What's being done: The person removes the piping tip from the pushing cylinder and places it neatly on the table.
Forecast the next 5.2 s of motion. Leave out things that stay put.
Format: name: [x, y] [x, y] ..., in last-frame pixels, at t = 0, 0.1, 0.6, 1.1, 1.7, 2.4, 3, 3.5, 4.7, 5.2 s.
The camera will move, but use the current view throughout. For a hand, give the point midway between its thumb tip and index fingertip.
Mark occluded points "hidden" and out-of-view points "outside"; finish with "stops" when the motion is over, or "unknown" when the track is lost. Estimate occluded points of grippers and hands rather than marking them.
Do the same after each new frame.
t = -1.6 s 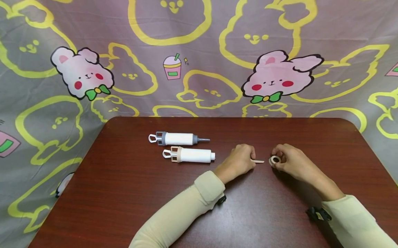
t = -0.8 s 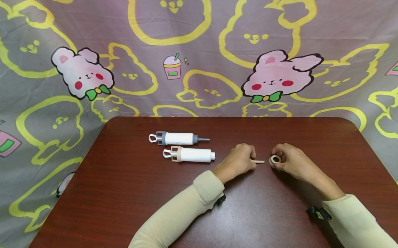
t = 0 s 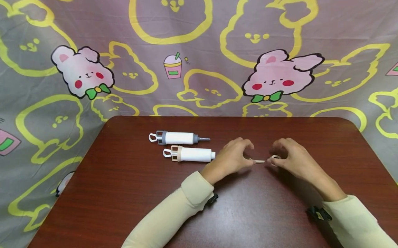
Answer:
left hand: [254, 156] [251, 155] [231, 145] [210, 142] [188, 141] [165, 139] [163, 136] [165, 134] [170, 137] [171, 138]
right hand: [271, 155] [269, 152] [258, 142] [239, 139] [225, 137] [206, 137] [198, 137] [193, 136] stops

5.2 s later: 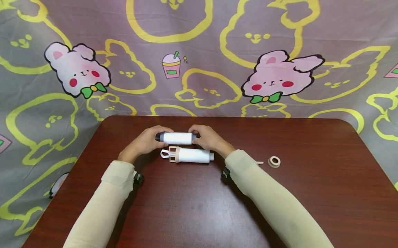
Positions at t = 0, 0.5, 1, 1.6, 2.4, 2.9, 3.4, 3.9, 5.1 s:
white piping cylinder with blue-gray collar: [175, 138] [178, 135] [184, 131] [195, 132] [211, 133] [217, 131] [220, 131] stops
blue-gray piping tip: hidden hidden [210, 130] [224, 131] [244, 133] [250, 131] [253, 131] [254, 132] hidden
blue-gray coupler ring: [194, 138] [198, 136] [205, 130] [217, 131] [235, 132] [241, 130] [244, 130] stops
left hand: [169, 139] [173, 136] [179, 132] [190, 132] [206, 134] [212, 132] stops
right hand: [189, 138] [193, 135] [200, 131] [213, 131] [230, 133] [237, 131] [240, 132] stops

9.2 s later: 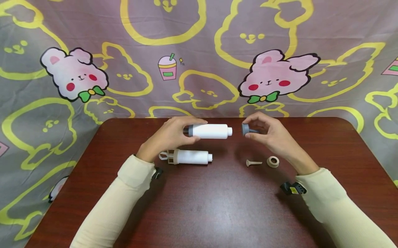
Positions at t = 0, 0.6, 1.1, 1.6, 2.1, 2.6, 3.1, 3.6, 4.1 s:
white piping cylinder with blue-gray collar: [207, 131] [194, 134] [191, 137] stops
left hand: [202, 131] [190, 135] [189, 138] [189, 138] [189, 138] [189, 138] [189, 133] [203, 131] [217, 134]

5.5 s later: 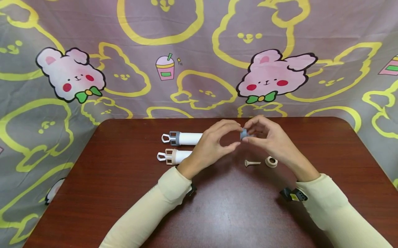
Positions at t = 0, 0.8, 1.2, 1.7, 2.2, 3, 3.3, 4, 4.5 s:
right hand: [243, 134] [245, 134] [248, 137] [252, 140] [254, 140] [250, 140] [250, 141] [249, 140] [248, 138]

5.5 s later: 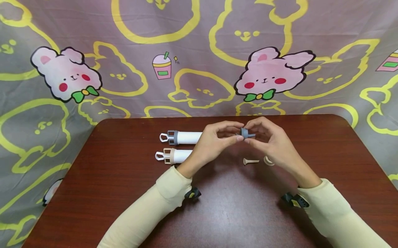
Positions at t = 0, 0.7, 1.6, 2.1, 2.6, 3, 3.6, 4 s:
blue-gray coupler ring: [244, 133] [252, 129] [262, 127] [265, 128] [267, 132] [266, 135] stops
left hand: [244, 132] [242, 131] [249, 132] [250, 136] stops
right hand: [245, 134] [252, 129] [263, 128] [267, 129] [268, 131] [267, 134] [265, 136] [264, 137]

